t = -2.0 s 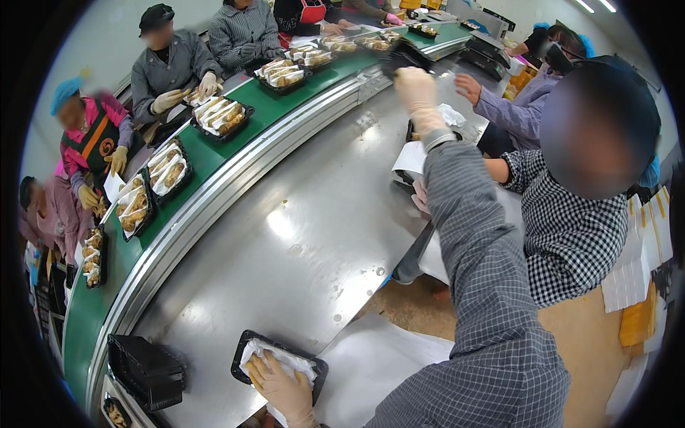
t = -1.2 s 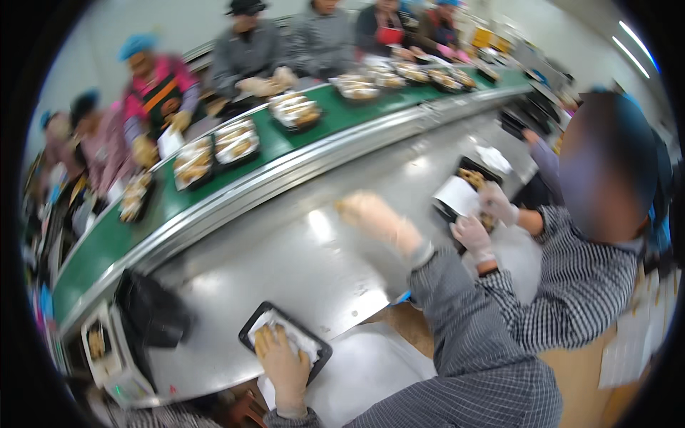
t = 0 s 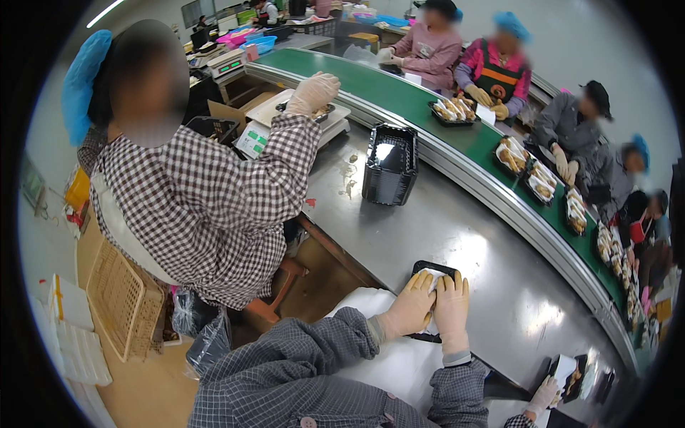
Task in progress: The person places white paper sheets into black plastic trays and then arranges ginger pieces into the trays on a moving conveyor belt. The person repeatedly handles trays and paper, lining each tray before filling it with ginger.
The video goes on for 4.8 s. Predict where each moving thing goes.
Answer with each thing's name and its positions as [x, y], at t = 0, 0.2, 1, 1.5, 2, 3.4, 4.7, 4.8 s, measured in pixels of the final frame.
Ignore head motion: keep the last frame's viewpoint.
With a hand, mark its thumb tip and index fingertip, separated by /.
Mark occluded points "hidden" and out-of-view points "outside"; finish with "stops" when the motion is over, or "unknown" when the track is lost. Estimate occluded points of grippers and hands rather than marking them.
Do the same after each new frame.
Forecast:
stack of black plastic trays: [391, 164] [391, 164] [374, 166] [375, 159] stops
black tray of ginger pieces: [304, 109] [304, 109] [304, 109] [304, 109] [304, 109] [502, 315] [495, 313] [495, 313]
left hand: [429, 311]/[434, 289] [431, 310]/[437, 288] [350, 160]/[352, 165] [376, 203]/[378, 195] [384, 290]/[386, 275] [428, 320]/[445, 316] [422, 320]/[429, 310] [424, 326]/[430, 313]
right hand: [438, 294]/[442, 280] [439, 294]/[442, 280] [436, 298]/[441, 283] [439, 295]/[443, 282] [472, 264]/[472, 254] [474, 334]/[483, 326] [424, 347]/[436, 334] [455, 352]/[466, 341]

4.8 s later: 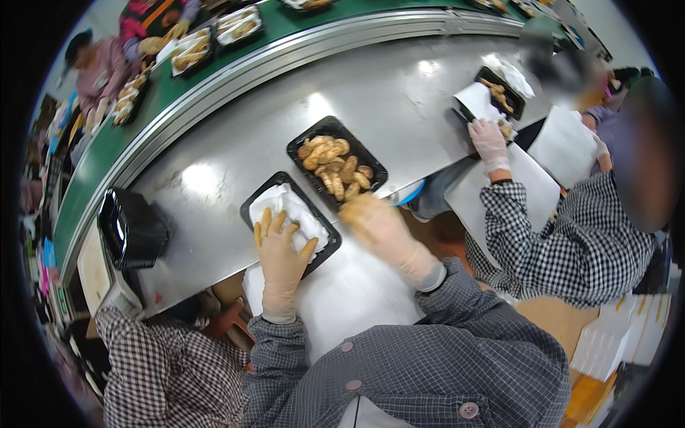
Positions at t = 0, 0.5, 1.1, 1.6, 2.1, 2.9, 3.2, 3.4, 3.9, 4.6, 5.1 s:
thick ginger piece with brown cap: hidden hidden hidden hidden [314, 143] [314, 143] [314, 143] [314, 143] [304, 149] [346, 160] [300, 230]
long ginger piece with brown cap: hidden hidden [365, 147] [353, 149] [341, 152] [357, 153] [353, 163] stops
right hand: [351, 228]/[343, 214] [339, 178]/[339, 154] [364, 134]/[358, 122] [330, 163]/[317, 147] [365, 162]/[361, 147] [381, 165]/[380, 152] [377, 176]/[374, 164] [375, 177]/[371, 166] [312, 156]/[307, 144] [362, 187]/[360, 161] [325, 257]/[310, 248]

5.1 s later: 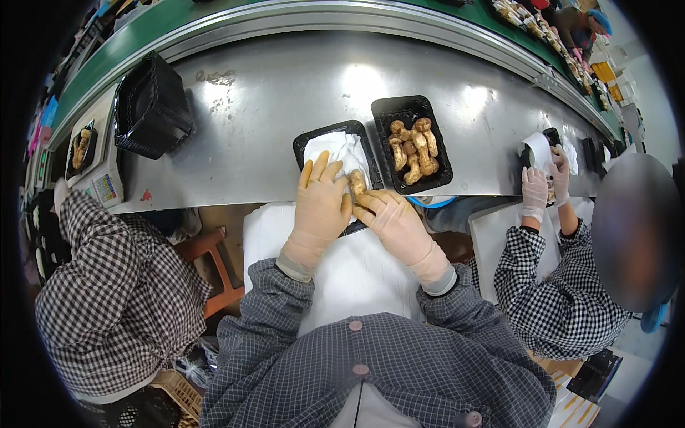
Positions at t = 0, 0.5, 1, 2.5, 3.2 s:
left hand: [344, 193]/[345, 180] [344, 192]/[345, 178] [343, 193]/[346, 176] [356, 195]/[345, 165] unknown
right hand: [368, 220]/[358, 205] [369, 222]/[373, 196] [364, 220]/[361, 205] [419, 163]/[424, 145] [413, 131]/[409, 121]

